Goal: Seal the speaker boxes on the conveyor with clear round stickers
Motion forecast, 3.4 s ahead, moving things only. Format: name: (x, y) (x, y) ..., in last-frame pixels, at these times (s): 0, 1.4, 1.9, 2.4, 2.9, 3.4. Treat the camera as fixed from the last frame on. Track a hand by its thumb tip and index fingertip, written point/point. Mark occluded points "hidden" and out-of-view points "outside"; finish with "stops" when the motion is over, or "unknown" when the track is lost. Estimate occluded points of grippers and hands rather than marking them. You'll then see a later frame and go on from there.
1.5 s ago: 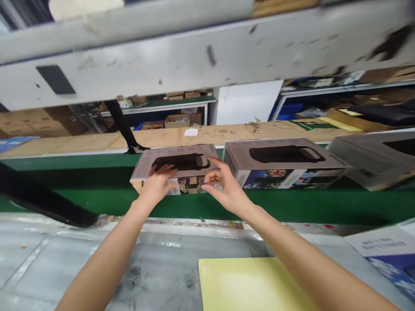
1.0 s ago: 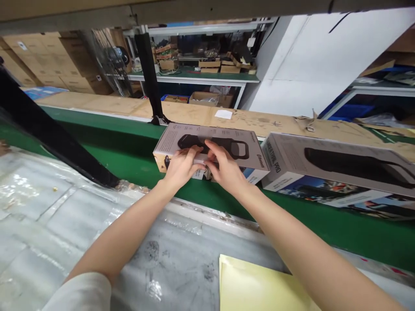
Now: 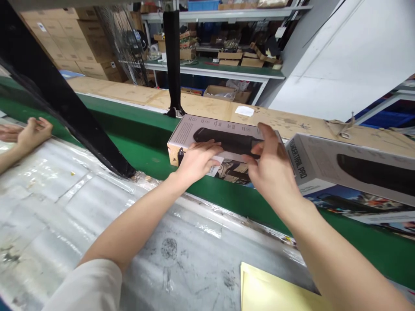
grey printed speaker box: (226, 152) (218, 155) (216, 155) (205, 146) (191, 141) (191, 141)
yellow sticker backing sheet: (279, 294) (279, 294) (279, 294) (279, 294) (285, 310) (258, 309)
left hand: (216, 161)/(221, 151) (174, 141)/(177, 135) (170, 141)/(174, 134) unknown
right hand: (238, 156)/(247, 123) (168, 127)/(165, 114) (180, 126)/(163, 119) (182, 127)/(172, 127) outside outside

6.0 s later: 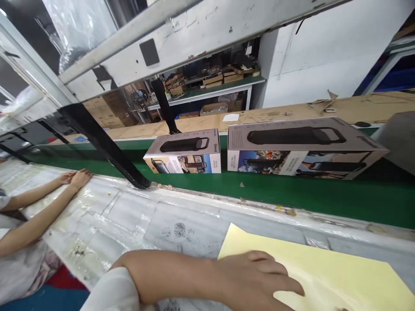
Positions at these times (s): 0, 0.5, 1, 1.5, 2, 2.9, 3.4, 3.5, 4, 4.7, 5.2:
grey printed speaker box: (185, 153) (185, 153) (186, 159) (189, 163) (184, 162) (169, 147) (169, 147) (169, 147) (157, 152) (153, 153) (151, 149)
yellow sticker backing sheet: (311, 276) (303, 258) (299, 266) (295, 274) (292, 281) stops
left hand: outside (281, 292)/(296, 287) (184, 137)/(182, 133) (178, 137)/(180, 140) (178, 137)/(180, 138) (222, 147)/(228, 137) (238, 154)/(233, 161) (225, 143)/(224, 155) (184, 152)/(182, 146) (180, 150)/(177, 144) (179, 150)/(180, 143)

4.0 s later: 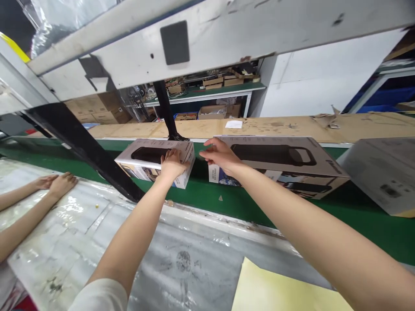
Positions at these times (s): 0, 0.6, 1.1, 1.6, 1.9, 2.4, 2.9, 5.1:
grey printed speaker box: (156, 162) (151, 162) (150, 159) (172, 174) (199, 191) (199, 191) (199, 191) hidden
yellow sticker backing sheet: (285, 292) (285, 292) (285, 292) outside (242, 285) (249, 291) (246, 287) outside
right hand: (197, 154)/(204, 147) (178, 147)/(181, 147) (173, 159)/(174, 161) outside outside outside outside outside

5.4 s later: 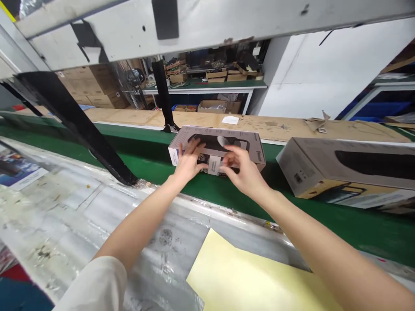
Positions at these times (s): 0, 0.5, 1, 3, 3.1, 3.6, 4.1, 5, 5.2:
grey printed speaker box: (217, 151) (214, 151) (211, 154) (206, 157) (196, 155) stops
yellow sticker backing sheet: (253, 281) (253, 281) (253, 281) (236, 288) (230, 281) (227, 264) (222, 268) (219, 271) (218, 270)
clear round sticker: (222, 141) (212, 131) hidden hidden hidden hidden hidden hidden hidden
right hand: (224, 167)/(224, 148) (210, 152)/(210, 135) (202, 136)/(207, 125) outside outside outside outside outside/(299, 281) outside/(293, 289)

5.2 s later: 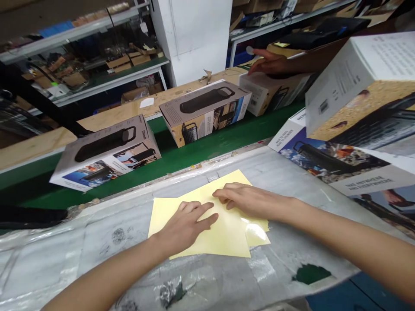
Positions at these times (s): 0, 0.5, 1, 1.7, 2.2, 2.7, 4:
grey printed speaker box: (106, 153) (106, 153) (106, 153) (122, 163) (118, 165) (114, 165) (108, 168)
yellow sticker backing sheet: (198, 226) (211, 223) (200, 212) stops
left hand: (206, 224)/(217, 218) (210, 227)/(218, 218) (177, 181)/(183, 178) (97, 139)/(104, 140) (95, 140)/(102, 143) (92, 141)/(99, 143) (86, 144)/(93, 145)
right hand: (233, 202)/(212, 199) (236, 211)/(219, 212) unknown

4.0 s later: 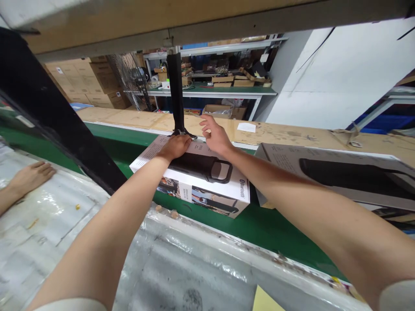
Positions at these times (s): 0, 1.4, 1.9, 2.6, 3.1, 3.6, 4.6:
grey printed speaker box: (193, 175) (183, 168) (181, 166) (184, 179) stops
yellow sticker backing sheet: (266, 301) (266, 301) (266, 301) (266, 301) (197, 244) hidden hidden
right hand: (202, 137)/(196, 118) (227, 161)/(234, 155) (227, 199)/(219, 168) unknown

